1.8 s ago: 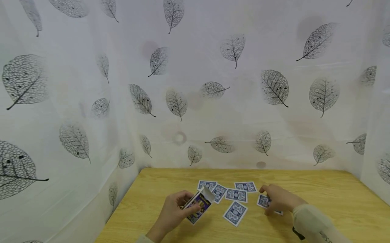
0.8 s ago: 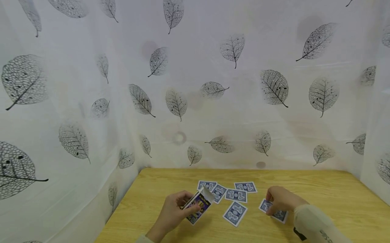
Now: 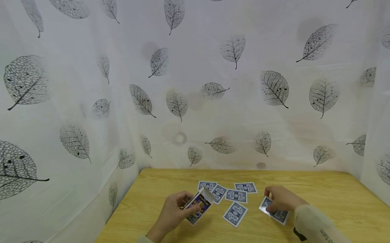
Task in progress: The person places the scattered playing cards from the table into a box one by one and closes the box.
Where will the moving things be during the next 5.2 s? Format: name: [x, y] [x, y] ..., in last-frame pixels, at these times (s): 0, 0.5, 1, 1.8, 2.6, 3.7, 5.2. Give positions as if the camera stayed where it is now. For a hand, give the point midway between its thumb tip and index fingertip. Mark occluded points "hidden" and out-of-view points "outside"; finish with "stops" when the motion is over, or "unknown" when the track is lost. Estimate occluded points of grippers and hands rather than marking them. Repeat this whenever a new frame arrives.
blue-backed playing card: [274, 211] [260, 193] [242, 181] [223, 181] [215, 187] [210, 189] [210, 189]
right hand: [265, 205] [262, 186] [250, 177] [236, 182] [230, 188] [221, 189] [222, 187]

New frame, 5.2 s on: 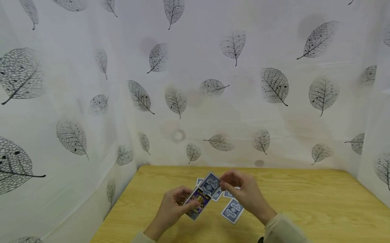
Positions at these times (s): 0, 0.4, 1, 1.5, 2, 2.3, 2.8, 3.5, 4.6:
blue-backed playing card: [233, 193] [233, 193] [233, 193] [233, 193] [233, 193] [233, 193] [238, 193] [255, 197] [261, 203]
right hand: [220, 184] [216, 187] [209, 196] [213, 193] [234, 183] [233, 192] [236, 204] [252, 208] [260, 205]

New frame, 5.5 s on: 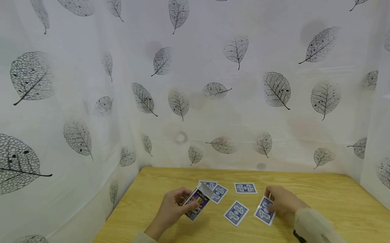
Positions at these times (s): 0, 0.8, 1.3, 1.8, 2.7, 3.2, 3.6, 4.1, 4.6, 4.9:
blue-backed playing card: [266, 211] [249, 189] [238, 184] [227, 183] [216, 186] [216, 189] [217, 191] [215, 195] [210, 196] [207, 197]
right hand: [267, 205] [256, 186] [247, 180] [236, 181] [225, 185] [225, 187] [224, 188] [222, 192] [218, 194] [215, 195]

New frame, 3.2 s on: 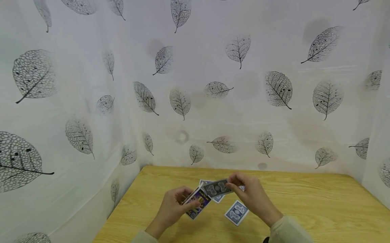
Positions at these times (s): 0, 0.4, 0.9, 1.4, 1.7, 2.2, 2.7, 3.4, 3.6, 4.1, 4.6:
blue-backed playing card: [218, 188] [218, 190] [217, 194] [212, 196] [208, 196] [204, 198] hidden hidden hidden hidden hidden
blue-backed playing card: [247, 188] [247, 188] [247, 188] [247, 188] [247, 188] [247, 188] [247, 188] [247, 188] [247, 188] [254, 193] [262, 199]
right hand: [226, 187] [226, 188] [223, 191] [219, 193] [217, 194] [210, 196] [210, 197] [243, 191] [244, 195] [255, 199] [263, 204]

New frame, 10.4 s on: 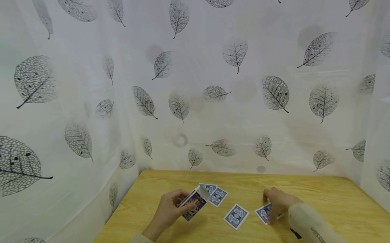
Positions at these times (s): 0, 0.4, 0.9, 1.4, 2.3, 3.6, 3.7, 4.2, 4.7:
blue-backed playing card: [269, 213] [268, 209] [266, 203] [265, 198] [247, 186] [217, 193] [217, 193] [216, 196] [216, 199]

